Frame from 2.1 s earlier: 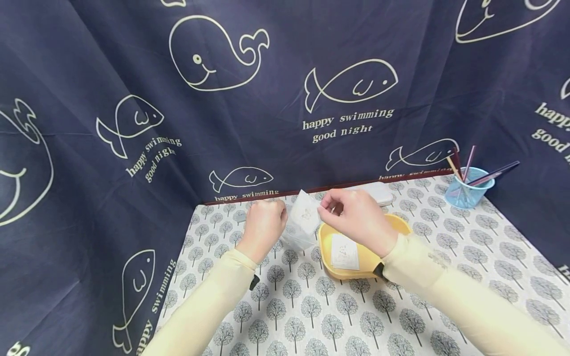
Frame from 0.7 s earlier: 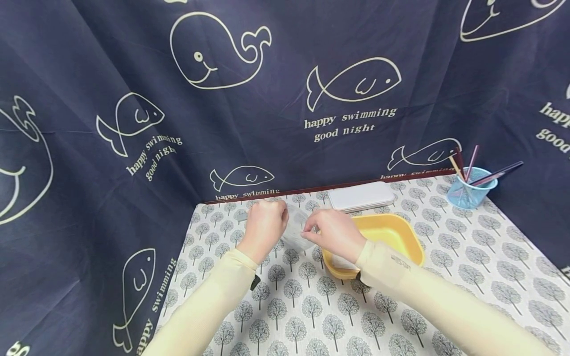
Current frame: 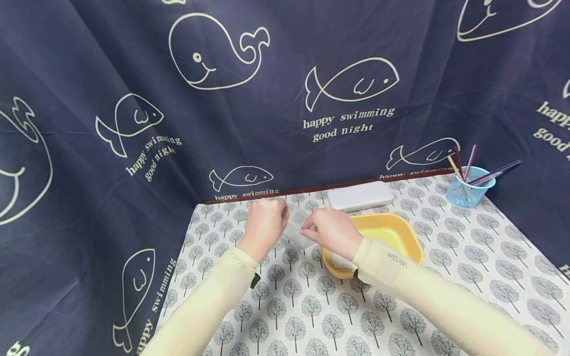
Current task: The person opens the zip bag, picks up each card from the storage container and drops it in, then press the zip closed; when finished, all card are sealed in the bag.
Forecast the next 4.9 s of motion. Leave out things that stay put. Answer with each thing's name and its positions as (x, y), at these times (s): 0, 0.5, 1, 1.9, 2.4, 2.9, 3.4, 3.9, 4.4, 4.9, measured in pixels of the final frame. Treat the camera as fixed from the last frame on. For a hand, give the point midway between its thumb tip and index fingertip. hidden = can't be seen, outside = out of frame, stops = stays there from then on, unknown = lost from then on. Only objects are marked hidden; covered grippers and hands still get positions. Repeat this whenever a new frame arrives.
white paper card: (342, 260) (342, 260) (342, 260) (341, 249) (339, 249) (339, 249) (337, 239) (339, 222) (328, 200) (310, 203)
right hand: (306, 234) (309, 219) (341, 220) (353, 253) (353, 255) (352, 238) (354, 230) (357, 214) (353, 195) (337, 199)

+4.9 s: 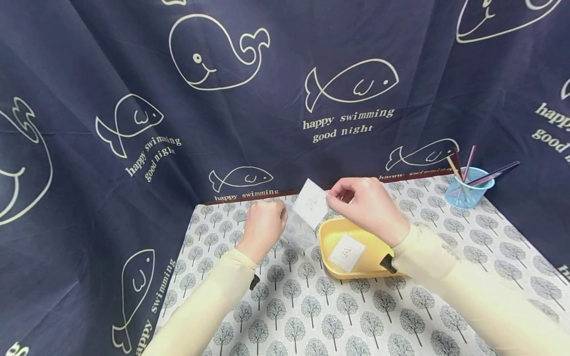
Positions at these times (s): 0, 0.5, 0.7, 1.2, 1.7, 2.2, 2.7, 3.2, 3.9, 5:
white paper card: (311, 204) (304, 220) (302, 226) (299, 234) (298, 237) hidden hidden hidden hidden hidden
right hand: (337, 199) (326, 219) (321, 224) (314, 231) (309, 231) (313, 216) (345, 222) (358, 247) (354, 252) (356, 243)

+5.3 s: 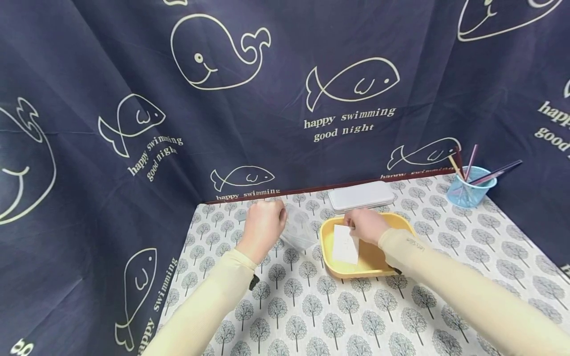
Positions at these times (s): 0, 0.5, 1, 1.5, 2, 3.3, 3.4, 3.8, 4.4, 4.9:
white paper card: (346, 244) (340, 232) (341, 230) (341, 214) (329, 195) (303, 227) (303, 228) (300, 233) hidden hidden
right hand: (355, 231) (354, 226) (356, 223) (358, 209) (350, 192) (318, 224) (317, 225) (312, 227) (304, 229) (301, 225)

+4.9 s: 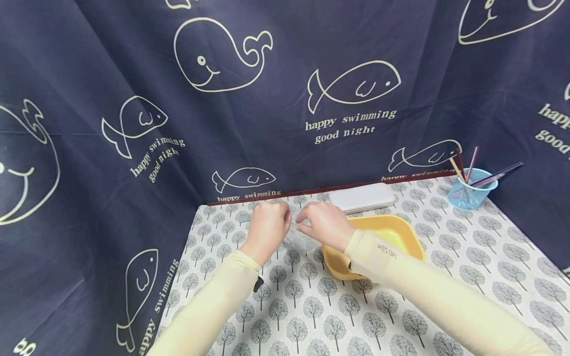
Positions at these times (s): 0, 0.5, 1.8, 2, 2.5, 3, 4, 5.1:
clear zip bag: (298, 235) (299, 236) (293, 235) (293, 234) (291, 231) (284, 234) (281, 241) (283, 244)
left hand: (292, 214) (292, 213) (276, 214) (275, 215) (282, 226) (273, 227) (265, 230) (282, 230)
right hand: (302, 226) (303, 227) (312, 225) (313, 222) (308, 222) (305, 224) (302, 223) (290, 231)

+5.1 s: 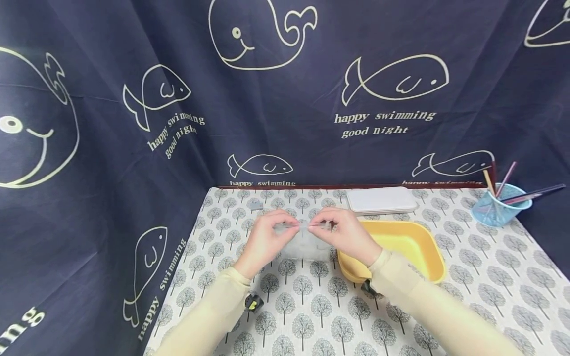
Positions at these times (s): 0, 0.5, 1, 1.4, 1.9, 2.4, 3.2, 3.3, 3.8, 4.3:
left hand: (304, 227) (308, 228) (308, 229) (305, 229) (303, 229) (297, 230) (287, 230) (287, 230) (285, 229) (282, 232)
right hand: (314, 229) (310, 230) (311, 230) (318, 231) (317, 231) (323, 232) (329, 231) stops

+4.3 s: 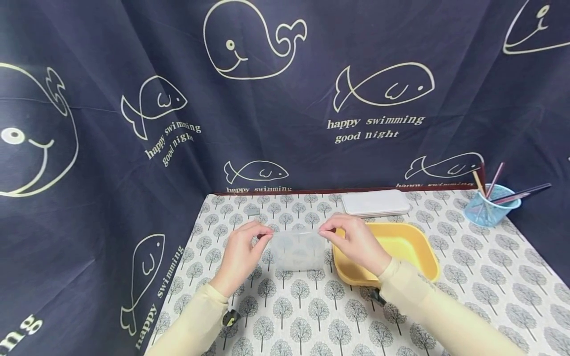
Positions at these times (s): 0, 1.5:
clear zip bag: (297, 249) (297, 270)

